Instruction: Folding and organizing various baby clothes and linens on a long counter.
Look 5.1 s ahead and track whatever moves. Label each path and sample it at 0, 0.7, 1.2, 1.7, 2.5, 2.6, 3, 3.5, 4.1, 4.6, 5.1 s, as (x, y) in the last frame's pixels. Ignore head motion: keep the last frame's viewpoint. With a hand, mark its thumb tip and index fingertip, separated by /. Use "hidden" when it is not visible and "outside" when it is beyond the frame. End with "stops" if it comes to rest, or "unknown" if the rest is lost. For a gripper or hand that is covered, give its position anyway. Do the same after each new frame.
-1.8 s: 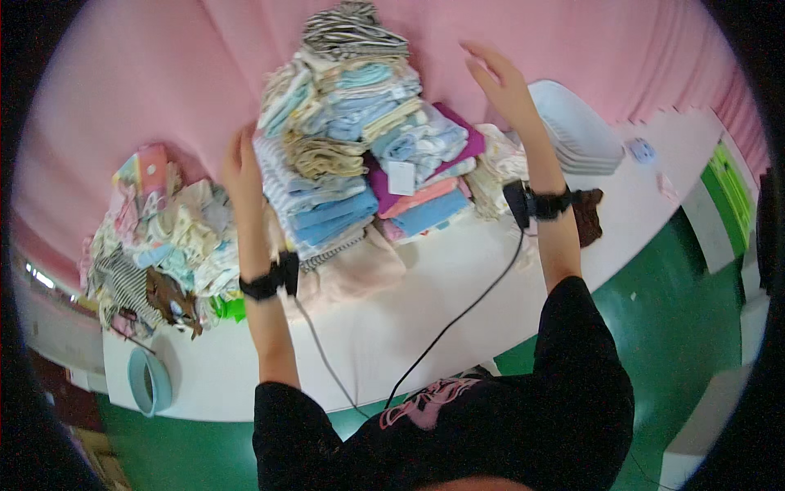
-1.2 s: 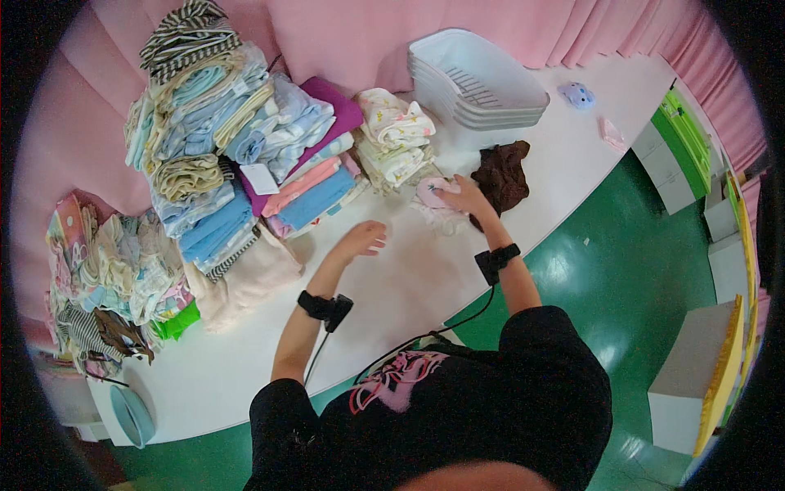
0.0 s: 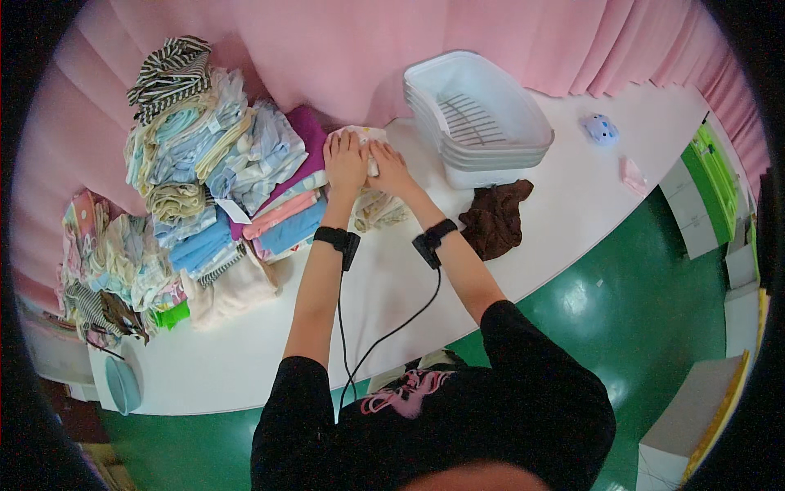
pink baby hat with white trim: (365, 147) (377, 112) (395, 119) stops
folded pale pink cloth: (633, 174) (633, 174) (633, 174) (633, 174) (633, 174) (633, 174) (633, 174) (633, 174) (641, 192) (640, 199) (643, 156)
blue spotted baby hat: (600, 129) (600, 129) (600, 129) (600, 129) (600, 129) (600, 129) (600, 129) (600, 129) (600, 129) (602, 144) (619, 113)
stack of cream patterned baby clothes: (372, 184) (385, 178) (376, 169) (365, 151) (370, 136) (346, 158) (362, 149) (381, 138) (370, 158) stops
left hand: (364, 146)/(353, 133) (393, 141)/(386, 119) (399, 170)/(382, 141) (377, 181)/(374, 159) (363, 147)/(351, 133) (353, 141)/(342, 130) (366, 164)/(354, 148) (378, 147)/(366, 137) (529, 139)/(528, 138) (601, 144)/(586, 150) (616, 123)/(599, 108)
right hand: (362, 176)/(369, 141) (401, 182)/(410, 154) (462, 202)/(454, 188) (376, 163)/(385, 162) (348, 146)/(345, 135) (356, 139)/(350, 134) (366, 145)/(363, 136) (397, 176)/(390, 164) (635, 198)/(644, 199) (643, 199)/(653, 200) (652, 152)/(651, 145)

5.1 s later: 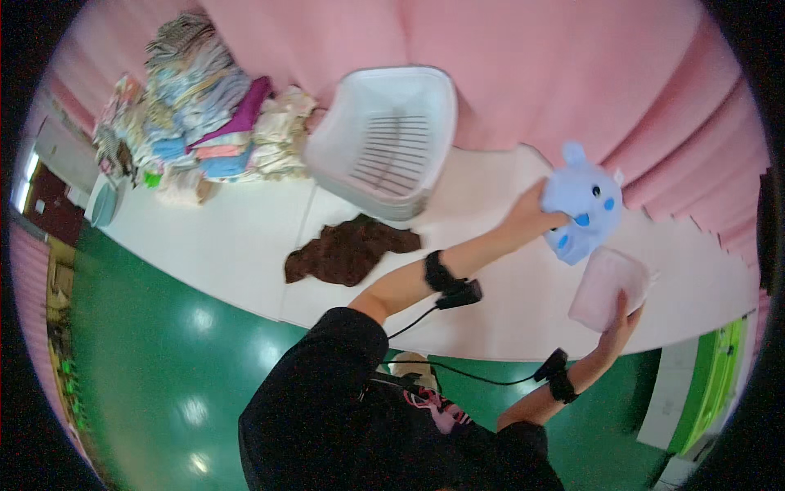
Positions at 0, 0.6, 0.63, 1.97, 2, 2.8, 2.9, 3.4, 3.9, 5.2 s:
folded pale pink cloth: (610, 290) (289, 94) (289, 97) (297, 105) (295, 105) (281, 113) stops
blue spotted baby hat: (583, 206) (188, 179) (187, 180) (227, 158) (227, 157) (330, 146) (325, 150) stops
dark brown garment: (350, 250) (350, 250) (350, 250) (350, 250) (350, 250) (350, 250) (350, 250) (350, 250) (347, 250) (308, 250)
left hand: (568, 218)/(560, 187) (192, 197)/(189, 184) (192, 196)/(190, 183) (227, 172)/(229, 163) (228, 171)/(230, 162) (256, 168)/(264, 165) (248, 179)/(258, 178) (228, 199)/(237, 196) (215, 294)/(222, 292) (145, 307)/(150, 304)
right hand: (623, 292)/(636, 283) (307, 78)/(336, 78) (303, 83)/(332, 79) (276, 133)/(279, 121) (275, 133)/(279, 121) (347, 149)/(362, 141) (337, 141)/(354, 131) (292, 187)/(301, 168) (344, 267)/(358, 235) (299, 265)/(313, 247)

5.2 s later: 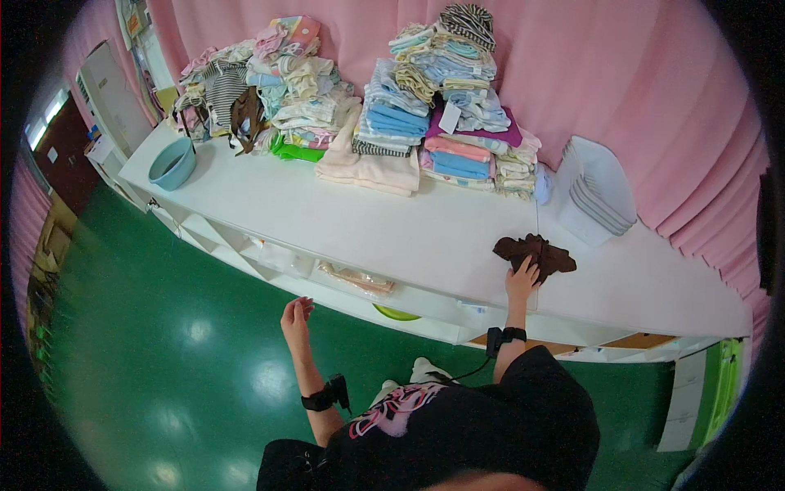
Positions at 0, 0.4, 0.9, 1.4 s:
left hand: (297, 302)/(305, 299) (294, 309)/(301, 307) (282, 313)/(294, 330) (233, 303)/(254, 310)
right hand: (510, 270)/(531, 255) (513, 273)/(532, 260) (496, 262)/(494, 264) (383, 214)/(378, 225)

